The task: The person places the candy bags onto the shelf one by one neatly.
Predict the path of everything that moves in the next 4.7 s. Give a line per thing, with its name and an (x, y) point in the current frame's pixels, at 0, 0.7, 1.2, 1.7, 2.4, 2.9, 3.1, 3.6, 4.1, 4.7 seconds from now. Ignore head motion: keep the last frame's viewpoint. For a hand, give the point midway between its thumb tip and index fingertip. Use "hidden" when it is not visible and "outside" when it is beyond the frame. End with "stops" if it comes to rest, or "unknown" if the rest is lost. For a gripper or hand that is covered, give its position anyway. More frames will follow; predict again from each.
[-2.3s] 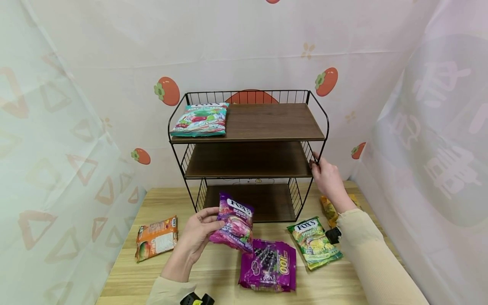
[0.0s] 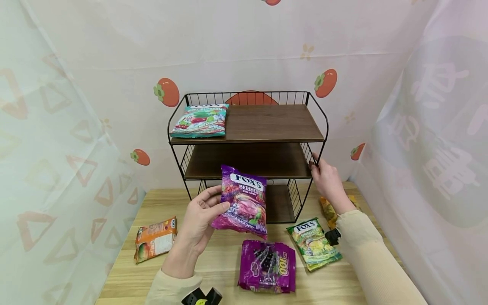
purple Fox's Berries candy bag: (242, 202) (245, 191) (247, 187) (250, 184) (253, 177) (255, 171) (257, 167) (258, 158) (258, 153) (261, 149)
left hand: (223, 197) (225, 186) (226, 182) (227, 178) (229, 171) (231, 164) (234, 160) (235, 151) (235, 146) (234, 139)

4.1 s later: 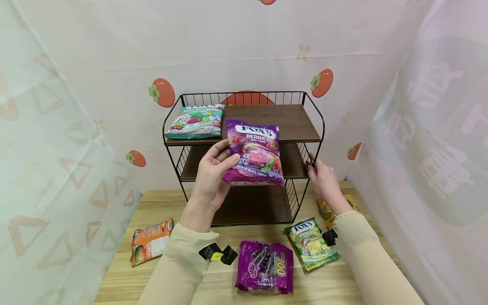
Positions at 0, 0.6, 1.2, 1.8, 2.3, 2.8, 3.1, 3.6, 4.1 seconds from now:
purple Fox's Berries candy bag: (254, 153) (257, 150) (259, 144) (260, 141) (259, 138) (260, 137) (260, 137) (261, 135) (266, 132)
left hand: (231, 147) (230, 140) (233, 134) (238, 136) (243, 140) (249, 146) (254, 147) (254, 145) (258, 143)

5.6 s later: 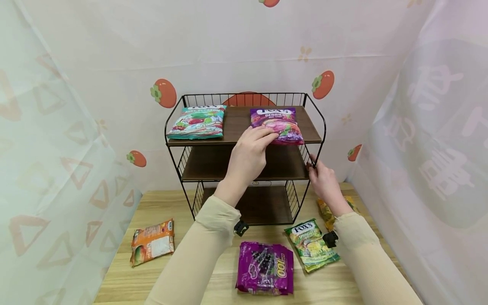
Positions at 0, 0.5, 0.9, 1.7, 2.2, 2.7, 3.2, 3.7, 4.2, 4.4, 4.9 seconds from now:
left hand: (269, 137) (270, 136) (273, 135) (277, 137) (275, 150) (267, 170) (246, 184) (229, 195) (212, 206) (206, 213) (186, 220)

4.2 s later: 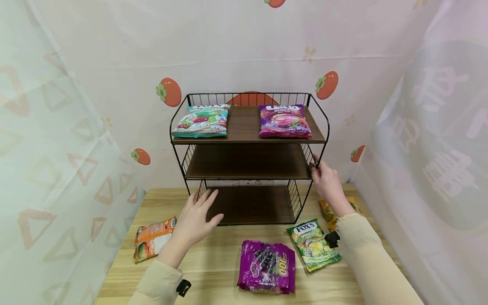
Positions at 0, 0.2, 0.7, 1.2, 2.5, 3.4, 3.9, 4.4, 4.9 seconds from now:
orange Fox's Fruits candy bag: (155, 239) (155, 239) (155, 239) (155, 239) (157, 237) (158, 235) (157, 236) (158, 238) (166, 236)
left hand: (216, 204) (209, 211) (189, 218) (173, 229) (157, 248) (156, 245) (157, 249) (158, 252) (165, 244)

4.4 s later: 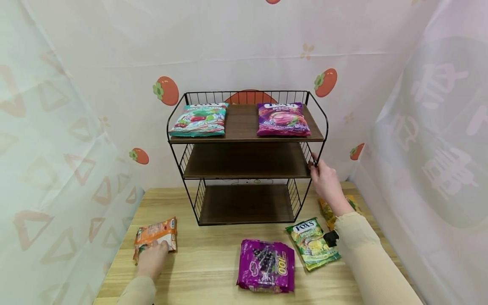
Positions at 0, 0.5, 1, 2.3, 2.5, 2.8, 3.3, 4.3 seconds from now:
orange Fox's Fruits candy bag: (156, 238) (164, 236) (172, 235) (176, 236) (176, 236) (177, 236) (179, 237) (182, 237)
left hand: (157, 252) (163, 244) (162, 239) (162, 231) stops

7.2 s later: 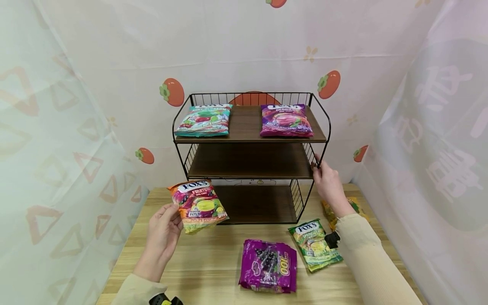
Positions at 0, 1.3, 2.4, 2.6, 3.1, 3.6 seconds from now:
orange Fox's Fruits candy bag: (198, 206) (204, 188) (210, 183) (212, 180) (213, 177) (213, 176)
left hand: (174, 205) (177, 189) (185, 181) (187, 179) stops

